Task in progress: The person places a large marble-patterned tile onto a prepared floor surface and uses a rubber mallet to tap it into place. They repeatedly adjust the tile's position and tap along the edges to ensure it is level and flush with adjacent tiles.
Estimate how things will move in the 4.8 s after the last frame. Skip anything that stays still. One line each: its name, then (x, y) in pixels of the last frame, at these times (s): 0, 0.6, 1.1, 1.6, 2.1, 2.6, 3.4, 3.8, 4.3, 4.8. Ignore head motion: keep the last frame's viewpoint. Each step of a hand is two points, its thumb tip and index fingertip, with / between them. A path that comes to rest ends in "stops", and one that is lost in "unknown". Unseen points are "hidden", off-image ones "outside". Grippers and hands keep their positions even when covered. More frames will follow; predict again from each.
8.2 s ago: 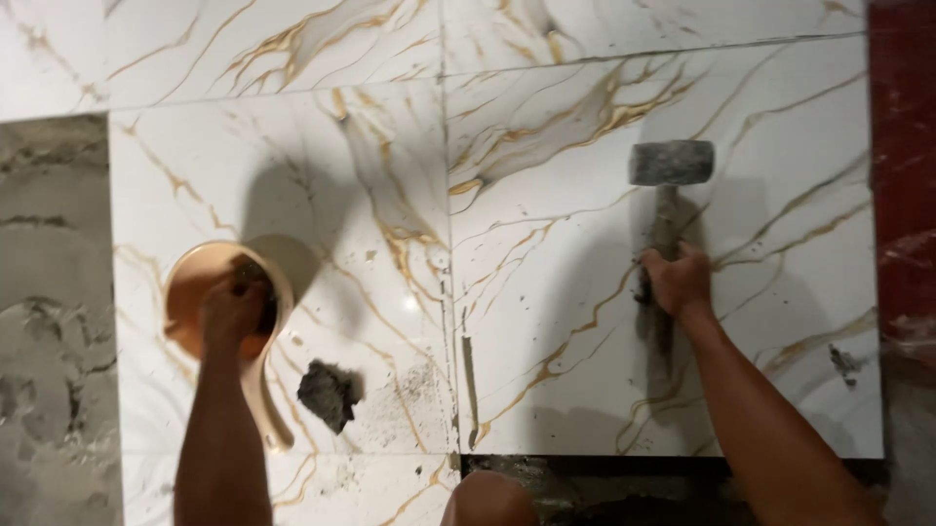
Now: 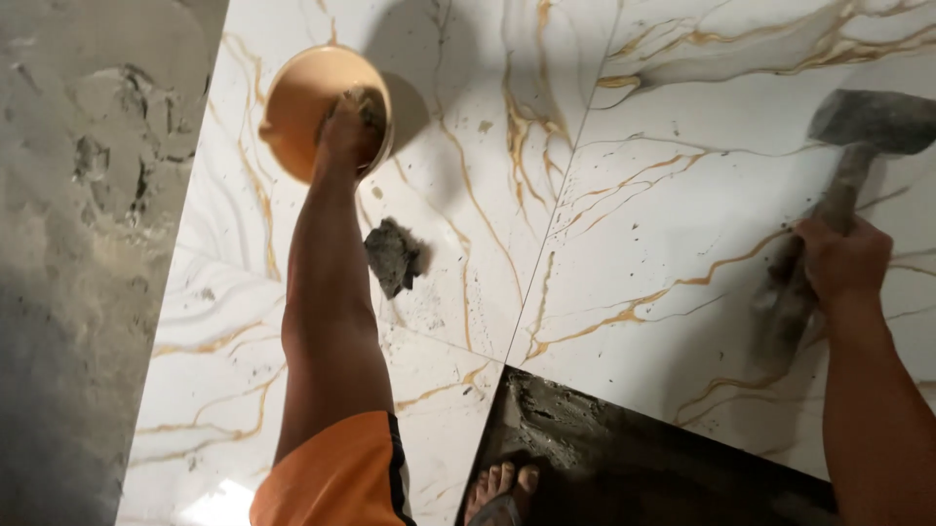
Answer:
rubber mallet: (848, 178) (866, 186) (868, 189) (852, 214) (855, 194) (864, 196) (853, 198) (826, 219) (899, 275) (801, 360)
small blue sponge: (366, 108) (368, 108) (374, 104) (356, 97) (335, 88) (615, 29) (574, 223) (526, 419) (342, 155) hidden
left hand: (356, 111)/(349, 113) (370, 75)/(365, 134) (379, 93)/(369, 131) (339, 139)/(338, 110) (352, 91)/(341, 92) (614, 32)/(615, 18) (540, 243)/(572, 213) (502, 430)/(521, 395) (456, 156)/(436, 98) (679, 343)/(589, 243)
right hand: (801, 222)/(814, 232) (815, 230)/(826, 246) (823, 232)/(823, 246) (824, 235)/(821, 253) (817, 233)/(821, 250) (817, 237)/(827, 254) (805, 237)/(820, 257) (797, 230)/(800, 243) (839, 323)/(839, 323) (772, 396)/(767, 400)

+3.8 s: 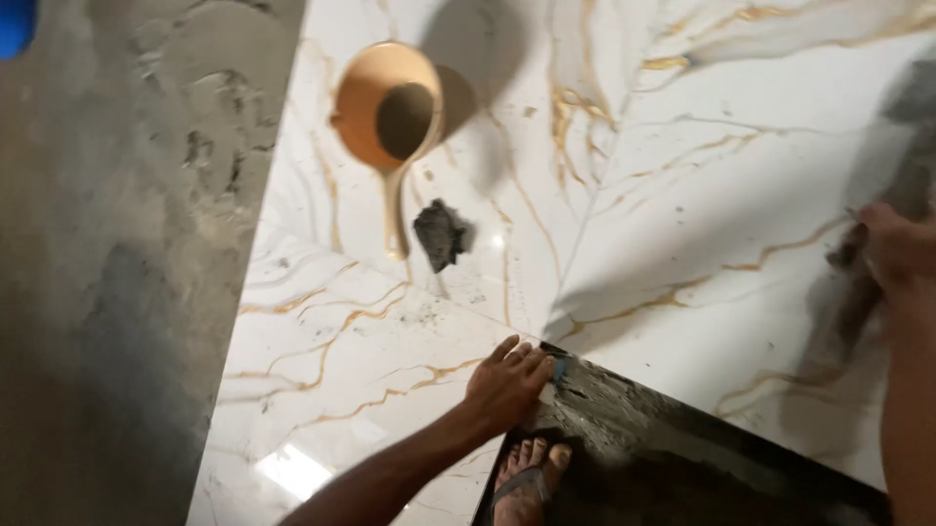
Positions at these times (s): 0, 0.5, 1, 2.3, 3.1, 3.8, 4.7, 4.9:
rubber mallet: (904, 190) outside (842, 319) (774, 326) (804, 325) (864, 403) (887, 296) (894, 279)
small blue sponge: (556, 371) (400, 113) hidden hidden hidden hidden hidden hidden
left hand: (532, 380)/(553, 349) (500, 114)/(484, 60) (712, 301)/(625, 202) (668, 317)/(600, 233) (686, 320)/(595, 230) (767, 185)/(706, 66) (809, 50)/outside (805, 58)/outside
right hand: (868, 202)/(872, 216) (890, 284)/(891, 285) (806, 355)/(802, 360) (760, 365)/(761, 366) (786, 367)/(787, 376) (831, 431)/(813, 432) (847, 327)/(843, 333) (855, 307)/(856, 310)

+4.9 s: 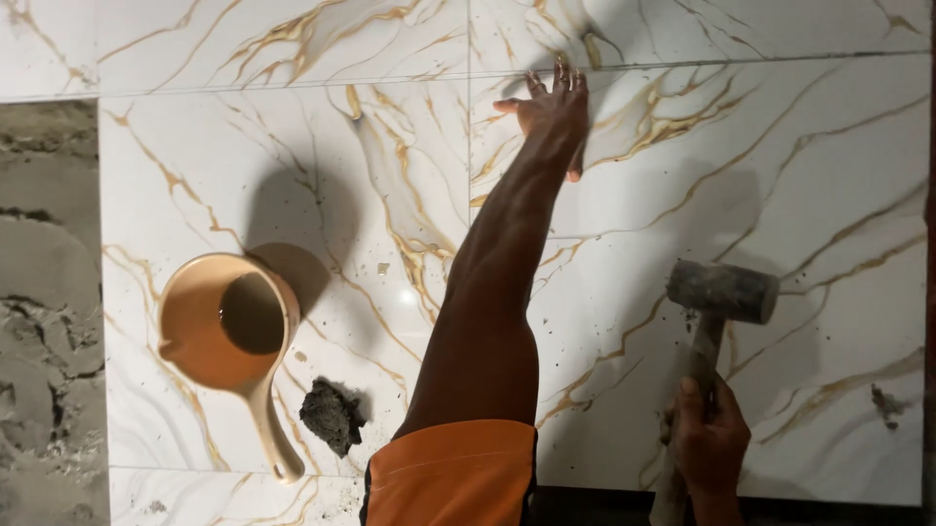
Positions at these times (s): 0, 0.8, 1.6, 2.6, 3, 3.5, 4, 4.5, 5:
rubber mallet: (708, 343) (715, 197) (711, 234) (733, 259) (744, 276) (692, 276) (701, 254) (703, 249) (713, 258)
left hand: (578, 184)/(578, 64) (596, 182)/(574, 59) (596, 182)/(575, 58) (632, 184)/(608, 59) (628, 185)/(610, 60) (615, 186)/(595, 53) (620, 183)/(602, 51) (592, 184)/(574, 59) (590, 184)/(568, 60)
right hand: (692, 380)/(695, 372) (712, 237)/(727, 214) (710, 267)/(725, 255) (732, 307)/(737, 287) (740, 321)/(742, 304) (689, 327)/(698, 313) (702, 297)/(715, 281) (696, 293)/(705, 279) (696, 291)/(702, 288)

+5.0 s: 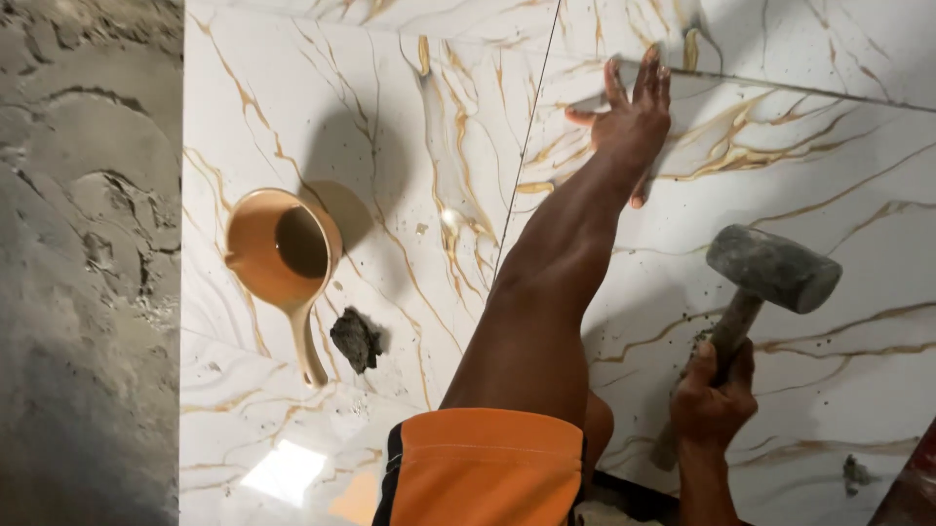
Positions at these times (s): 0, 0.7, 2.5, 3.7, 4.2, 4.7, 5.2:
rubber mallet: (737, 319) (730, 313) (745, 475) (724, 270) (697, 289) (692, 287) (681, 281)
left hand: (645, 209)/(665, 73) (630, 187)/(659, 74) (629, 198)/(623, 60) (618, 188)/(617, 57) (619, 189)/(619, 61) (626, 186)/(624, 55) (621, 194)/(614, 60)
right hand: (708, 345)/(717, 340) (705, 338)/(713, 331) (720, 502)/(719, 498) (708, 309)/(719, 294) (685, 334)/(711, 310) (681, 329)/(712, 310) (674, 329)/(700, 305)

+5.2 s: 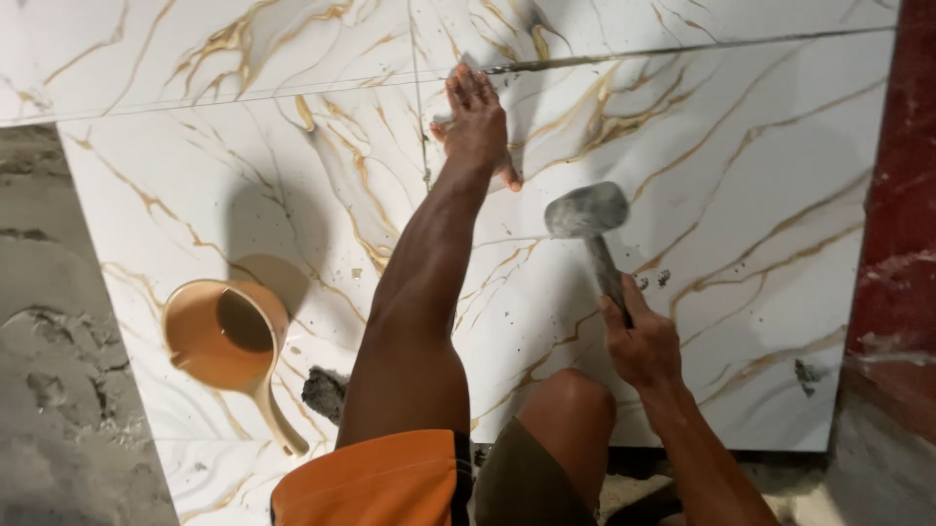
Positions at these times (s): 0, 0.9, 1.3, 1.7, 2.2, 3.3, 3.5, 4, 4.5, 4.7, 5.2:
rubber mallet: (601, 257) (621, 270) (693, 358) (742, 277) (738, 253) (744, 234) (728, 231) (738, 240) (730, 251) (730, 241) (741, 276)
left hand: (524, 192)/(476, 74) (520, 191)/(478, 78) (546, 179)/(487, 70) (643, 186)/(620, 59) (651, 188)/(630, 58) (640, 188)/(626, 60) (641, 189)/(619, 59) (643, 186)/(624, 56) (649, 178)/(623, 51) (651, 178)/(624, 54) (658, 181)/(635, 56)
right hand: (606, 304)/(625, 272) (621, 307)/(642, 280) (679, 397)/(683, 395) (726, 319)/(727, 311) (725, 285)/(721, 292) (732, 270)/(732, 283) (720, 266)/(727, 285) (724, 273)/(724, 284) (717, 284)/(719, 285) (719, 280)/(718, 291) (732, 313)/(718, 343)

